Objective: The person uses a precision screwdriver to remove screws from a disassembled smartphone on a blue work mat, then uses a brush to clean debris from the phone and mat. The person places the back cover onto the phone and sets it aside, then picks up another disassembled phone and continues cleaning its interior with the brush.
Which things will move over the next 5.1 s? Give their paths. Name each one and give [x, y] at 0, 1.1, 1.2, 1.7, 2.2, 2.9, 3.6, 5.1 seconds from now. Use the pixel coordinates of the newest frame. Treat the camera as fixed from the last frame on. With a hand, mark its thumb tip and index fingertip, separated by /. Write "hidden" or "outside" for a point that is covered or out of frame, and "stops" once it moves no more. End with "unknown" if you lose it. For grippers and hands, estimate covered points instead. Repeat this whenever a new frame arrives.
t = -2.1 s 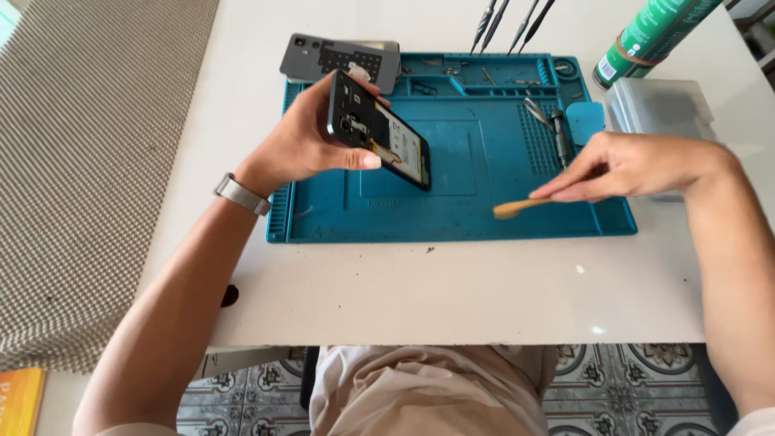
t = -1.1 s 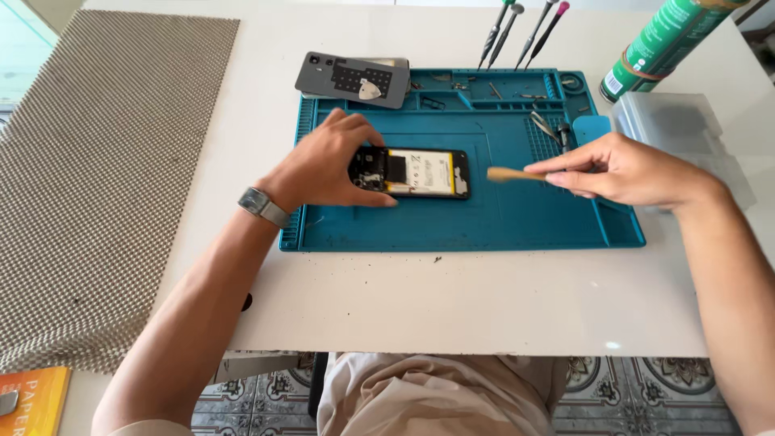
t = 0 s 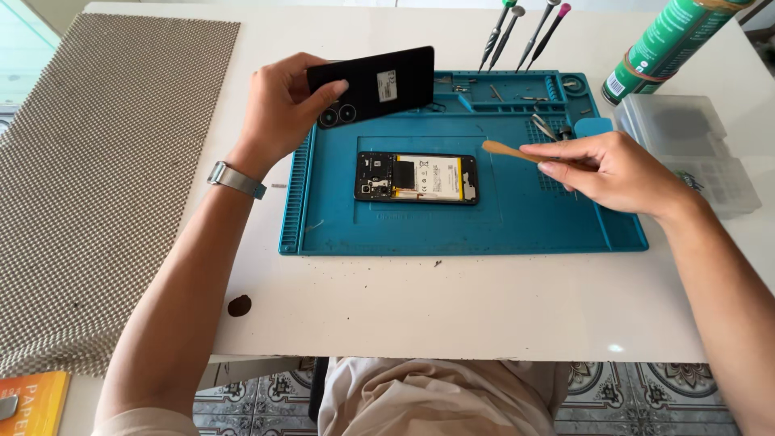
black smartphone: [415, 178] [415, 178] [414, 178] [414, 181] [413, 179] [421, 177] [417, 177] [430, 188]
black phone back cover: [372, 86] [414, 175] [412, 175] [413, 181] [412, 179] [423, 176] [418, 176] [431, 187]
bamboo toothbrush: [541, 157] [556, 162] stops
left hand: [342, 89]/[336, 72] [371, 191]/[377, 138] [362, 209]/[372, 145] [361, 213]/[370, 151] [361, 211]/[374, 150] [383, 209]/[408, 163] [385, 209]/[408, 165] [439, 268]/[458, 174]
right hand: [547, 172]/[526, 150] [438, 213]/[451, 139] [436, 216]/[449, 145] [442, 217]/[447, 155] [435, 219]/[416, 197] [438, 214]/[418, 200] [437, 208]/[432, 164] [433, 221]/[436, 147]

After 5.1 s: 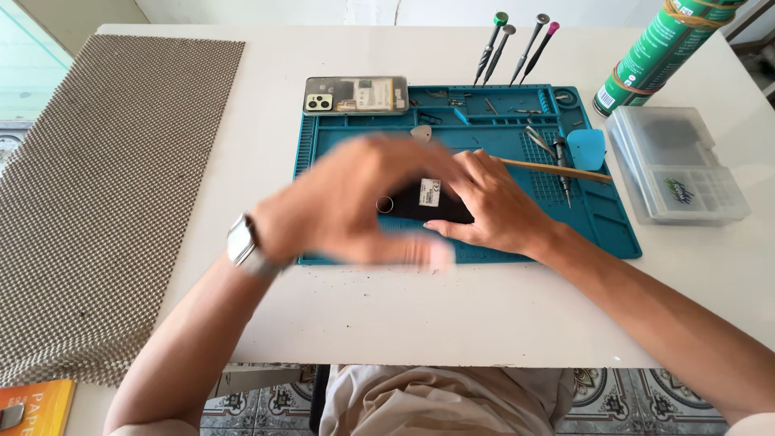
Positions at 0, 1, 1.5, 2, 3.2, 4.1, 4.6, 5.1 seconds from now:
black smartphone: [424, 197] [413, 189] [413, 191] [413, 192] [418, 185] [421, 186] [422, 187] [415, 172]
black phone back cover: [424, 196] [413, 189] [413, 191] [413, 192] [418, 187] [421, 191] [422, 192] [415, 178]
left hand: [432, 274]/[450, 183] outside/[348, 410] [358, 95]/[328, 134] [360, 174]/[351, 159] [365, 180]/[349, 162] [365, 187]/[354, 166] [381, 189]/[350, 171] [381, 191]/[354, 171]
right hand: [430, 230]/[431, 157] [428, 232]/[430, 162] [429, 231]/[431, 161] [427, 234]/[429, 163] [457, 187]/[460, 170] [456, 200]/[476, 187] [446, 194]/[456, 181] [448, 188]/[455, 171]

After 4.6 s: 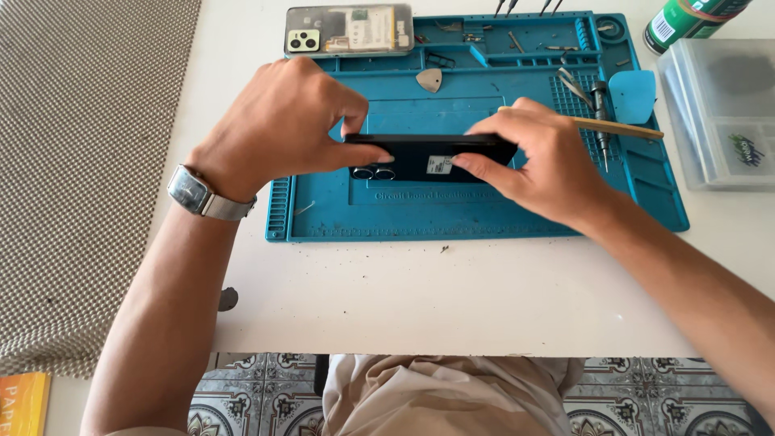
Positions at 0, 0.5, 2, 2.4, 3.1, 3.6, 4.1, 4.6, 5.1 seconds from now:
black smartphone: [429, 155] [419, 136] [435, 140] [416, 130] [370, 124] [381, 123] [408, 149] [461, 199] [455, 197]
black phone back cover: [429, 161] [419, 143] hidden [416, 128] [371, 122] [382, 122] [408, 148] [458, 198] [452, 196]
left hand: [378, 158]/[337, 135] [378, 159]/[342, 136] [417, 156]/[410, 96] [438, 129]/[467, 54] [369, 101]/[390, 84] [403, 151]/[415, 88] [428, 170]/[440, 124] [437, 197]/[502, 192] [423, 195]/[498, 179]
right hand: [458, 164]/[472, 147] [460, 155]/[471, 134] [474, 149]/[477, 130] [489, 134]/[470, 146] [422, 201]/[408, 179] [424, 219]/[410, 178] [453, 212]/[448, 163] [557, 113]/[507, 92] [535, 129]/[491, 102]

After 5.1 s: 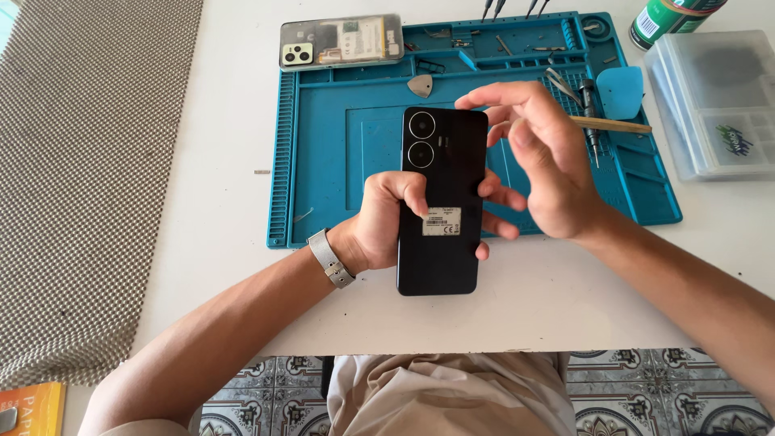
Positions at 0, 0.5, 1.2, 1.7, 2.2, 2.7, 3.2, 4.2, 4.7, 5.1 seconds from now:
black smartphone: [442, 200] [454, 209] [449, 215] [192, 90] [189, 117] [194, 112] [166, 152] stops
black phone back cover: [442, 200] [455, 209] [455, 213] hidden hidden hidden hidden hidden hidden hidden
disassembled pale green smartphone: [341, 42] [341, 42] [341, 42] [341, 42] [341, 42] [341, 42] [356, 36] [419, 199] [420, 158] [435, 126]
translucent phone back cover: [341, 41] [341, 41] [341, 41] [341, 41] [341, 41] [341, 41] [356, 33] hidden hidden [429, 130]
left hand: [414, 200]/[486, 182] [439, 231]/[503, 204] [450, 231]/[503, 209] [266, 75]/[212, 50] [273, 91]/[198, 65] [272, 87]/[212, 81] [364, 85]/[331, 9] [349, 107]/[418, 159] [407, 172]/[422, 78] [427, 158]/[424, 89]
right hand: [512, 134]/[476, 110] [502, 148]/[489, 101] [489, 146]/[494, 107] [488, 121]/[498, 84] [470, 135]/[482, 91] [461, 145]/[474, 96] [464, 154]/[478, 97] [460, 187]/[474, 183] [493, 137]/[459, 180] [471, 186]/[447, 153]

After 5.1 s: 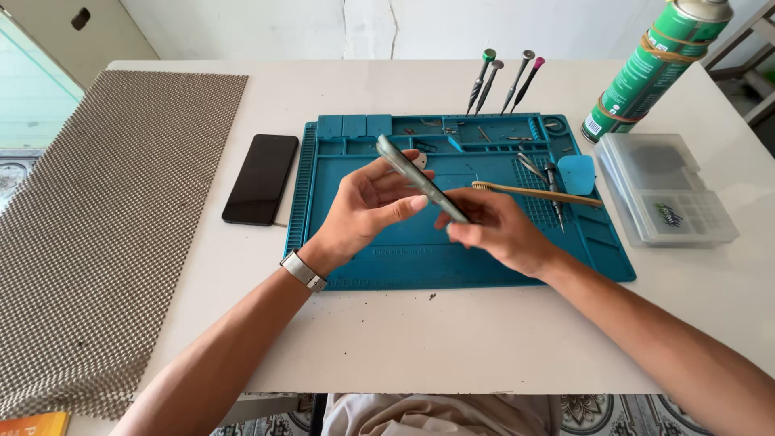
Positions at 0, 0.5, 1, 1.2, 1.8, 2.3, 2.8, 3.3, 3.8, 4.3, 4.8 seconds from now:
disassembled pale green smartphone: [425, 180] [444, 171] [461, 161] [475, 147] [477, 145] [471, 147] [471, 148] [464, 152] [423, 189] [440, 183] [423, 198]
translucent phone back cover: [420, 184] [422, 196] [402, 194] [391, 179] [329, 196] [344, 177] [342, 177] [357, 171] [327, 207] stops
left hand: [418, 207]/[417, 157] [412, 188]/[410, 147] [378, 173]/[400, 142] [371, 154]/[386, 151] [308, 145]/[389, 166] [328, 129]/[370, 138] [382, 166]/[328, 127] [391, 192]/[341, 136] [428, 232]/[418, 148] [409, 197]/[398, 155] [418, 232]/[385, 119]
right hand: [453, 232]/[434, 207] [475, 202]/[441, 199] [505, 189]/[454, 187] [515, 175]/[457, 185] [516, 171]/[459, 182] [507, 175]/[456, 184] [502, 174]/[454, 185] [499, 180]/[451, 188] [438, 242]/[454, 177] [468, 209]/[474, 148] [440, 252]/[435, 210]

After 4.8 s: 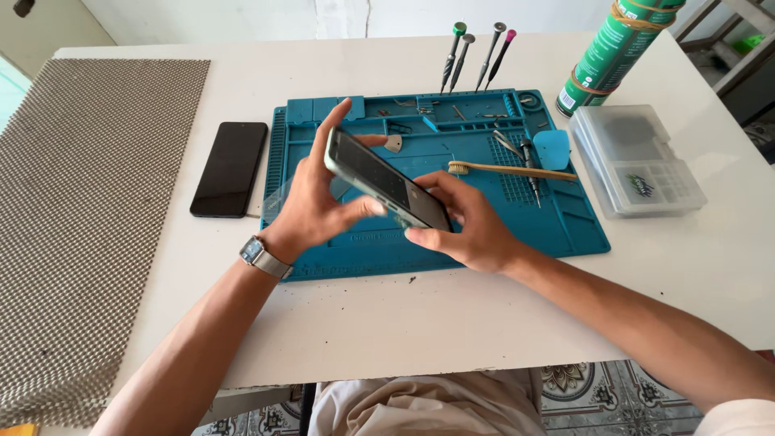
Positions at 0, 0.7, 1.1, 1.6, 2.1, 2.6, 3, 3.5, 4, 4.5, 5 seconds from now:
disassembled pale green smartphone: [390, 182] [360, 188] [364, 184] [367, 186] [372, 192] [382, 198] [385, 204] [386, 207] [386, 204] [386, 200] [384, 198]
dark gray precision screwdriver: [530, 167] [530, 167] [524, 169] [537, 108] [469, 161] [407, 197] [398, 186] [389, 187] [400, 182] [402, 176] [406, 170]
left hand: [387, 216]/[346, 101] [335, 138]/[370, 142] [298, 131]/[380, 135] [295, 133]/[384, 140] [309, 131]/[392, 145] [320, 134]/[414, 149] [327, 138]/[421, 159] [331, 141]/[424, 161] [331, 140]/[424, 158] [337, 142]/[424, 156] [337, 139]/[417, 149]
right hand: [412, 235]/[407, 194] [496, 133]/[514, 133] [513, 151]/[546, 154] [531, 105]/[543, 111] [460, 172]/[463, 167] [430, 215]/[419, 191] [425, 218]/[416, 192] [421, 221]/[411, 192] [439, 197]/[433, 168] [439, 186]/[427, 166] [444, 182]/[433, 158]

